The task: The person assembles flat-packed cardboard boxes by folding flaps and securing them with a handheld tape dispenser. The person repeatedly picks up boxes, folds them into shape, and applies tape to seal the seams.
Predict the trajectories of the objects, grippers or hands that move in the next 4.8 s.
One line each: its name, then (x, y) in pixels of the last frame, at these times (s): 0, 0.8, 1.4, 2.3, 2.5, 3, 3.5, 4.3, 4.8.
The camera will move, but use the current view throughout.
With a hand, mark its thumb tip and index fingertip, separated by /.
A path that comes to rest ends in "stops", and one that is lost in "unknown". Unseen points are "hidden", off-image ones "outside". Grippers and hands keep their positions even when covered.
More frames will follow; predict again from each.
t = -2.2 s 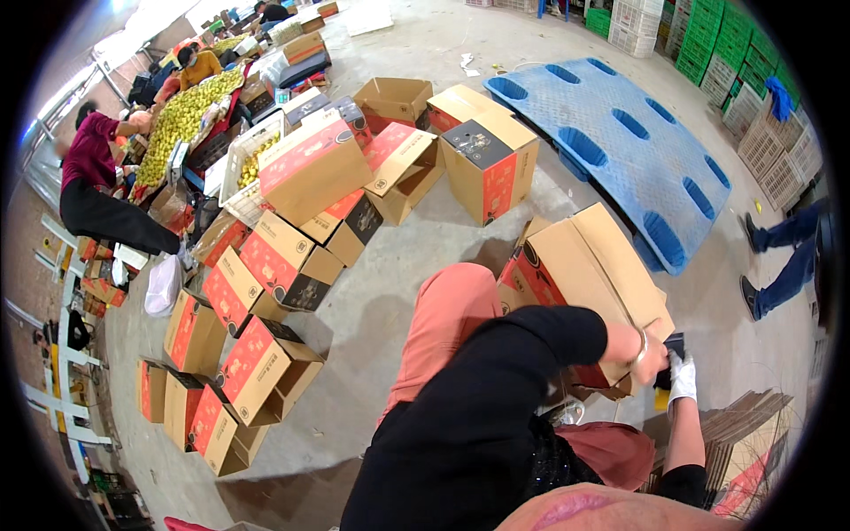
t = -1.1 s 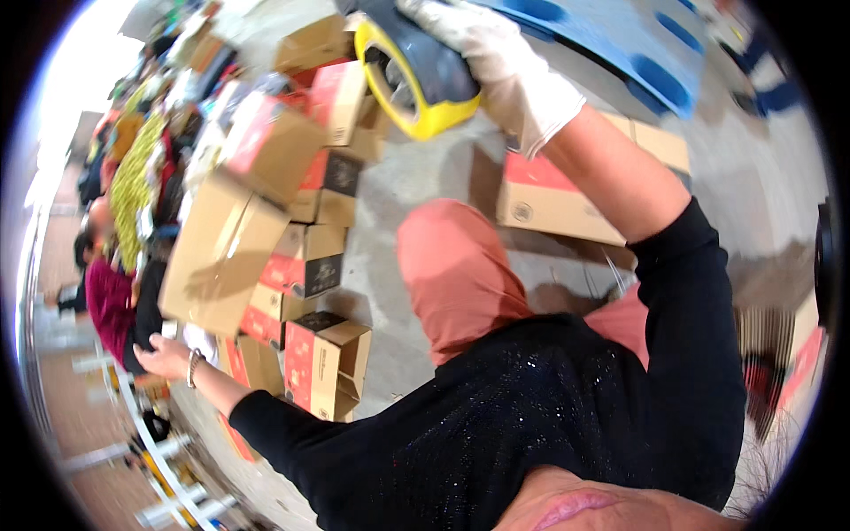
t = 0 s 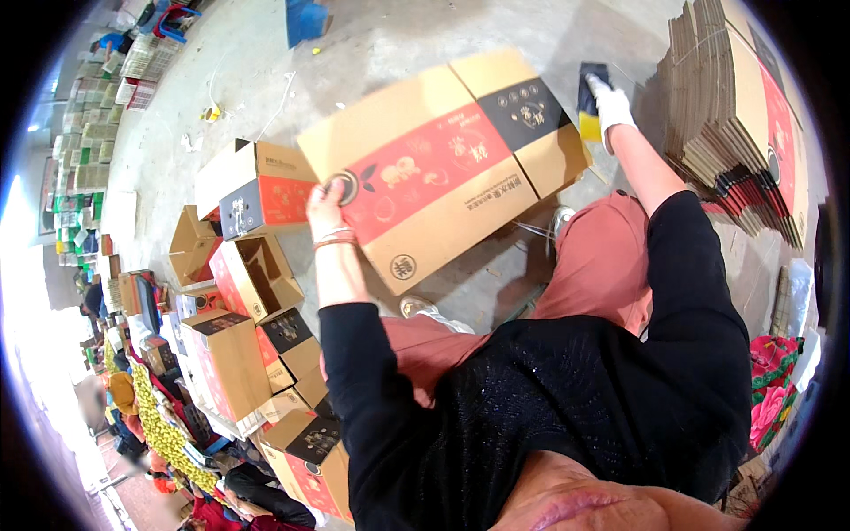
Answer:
black and yellow tape dispenser: (594, 100) (572, 68) (498, 39) (298, 122) (306, 122) (341, 8) (367, 89) (412, 143) (422, 145)
brown cardboard box with red and black print: (441, 166) (425, 212) (443, 195) (422, 159) (419, 160) (432, 170) (426, 205) (412, 219) (418, 226)
left hand: (338, 180)/(336, 179) (284, 262)/(283, 239) (305, 205)/(288, 218) (371, 206)/(357, 201) (377, 225)/(359, 231) (400, 150)/(391, 151) (331, 142)/(307, 145) (309, 131)/(328, 135) (336, 124)/(346, 119)
right hand: (589, 78)/(597, 85) (568, 57)/(575, 51) (496, 30)/(525, 9) (306, 130)/(295, 93) (310, 127)/(304, 103) outside (367, 59)/(364, 50) (410, 137)/(403, 123) (429, 146)/(421, 137)

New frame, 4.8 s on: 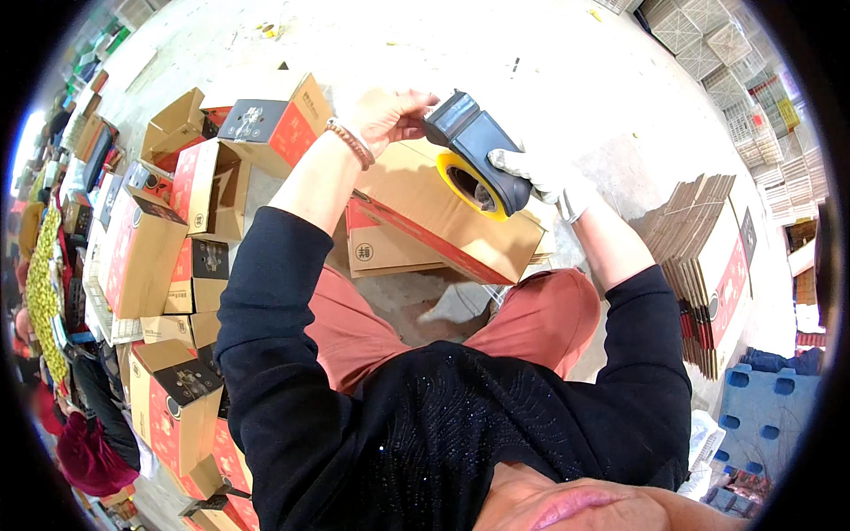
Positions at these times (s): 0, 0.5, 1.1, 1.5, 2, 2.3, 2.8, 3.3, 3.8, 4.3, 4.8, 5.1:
black and yellow tape dispenser: (478, 154) (483, 158) (483, 159) (481, 158) (475, 160) (467, 160) (460, 154) (495, 175) (643, 287) (575, 268) (560, 272) (577, 253)
brown cardboard box with red and black print: (445, 206) (448, 210) (450, 211) (443, 209) (443, 199) (439, 197) (435, 193) (454, 210) (444, 205) (460, 202) (419, 202) (442, 201)
left hand: (430, 97)/(435, 100) (437, 100)/(446, 99) (427, 94)/(441, 100) (437, 103)/(438, 103) (325, 78)/(325, 80) (358, 121)/(360, 121) (364, 140)/(354, 130) (407, 142)/(382, 140) (401, 130)/(371, 137) (410, 131)/(394, 114) (535, 251)/(547, 230) (403, 162)/(387, 149)
right hand: (489, 156)/(476, 150) (495, 160)/(481, 147) (499, 161)/(477, 143) (497, 157)/(475, 139) (484, 152)/(470, 147) (475, 149)/(464, 146) (469, 139)/(459, 134) (504, 149)/(485, 152) (666, 292)/(644, 267) (568, 258)/(559, 255) (538, 245)/(534, 248) (567, 221)/(562, 228)

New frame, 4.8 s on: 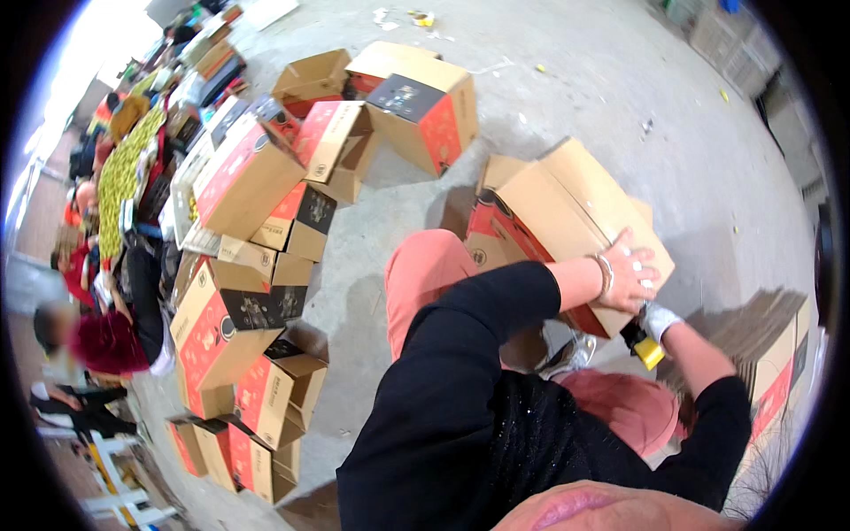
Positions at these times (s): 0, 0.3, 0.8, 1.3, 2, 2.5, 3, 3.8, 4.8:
black and yellow tape dispenser: (643, 340) (658, 329) (569, 96) (677, 254) (704, 278) (717, 303) (689, 272) (701, 239) (632, 95)
brown cardboard box with red and black print: (574, 232) (583, 237) (417, 38) (413, 25) (456, 10) stops
brown cardboard box with red and black print: (494, 232) (494, 232) (494, 232) (574, 239) (594, 243) (605, 219) (612, 249) (617, 255) (622, 210)
left hand: (635, 312)/(650, 297) (550, 189)/(536, 170) (330, 84)/(332, 85) (502, 231)/(481, 214) (527, 227)/(512, 223) (480, 166)/(481, 138) (464, 158)/(445, 142) (478, 162)/(477, 162) (517, 143)/(512, 138)
right hand: (634, 308)/(629, 310) (661, 297)/(654, 301) (596, 75)/(581, 76) (697, 235)/(689, 235) (721, 269)/(717, 267) (725, 292)/(733, 306) (704, 258)/(702, 257) (706, 237)/(706, 227) (649, 109)/(648, 81)

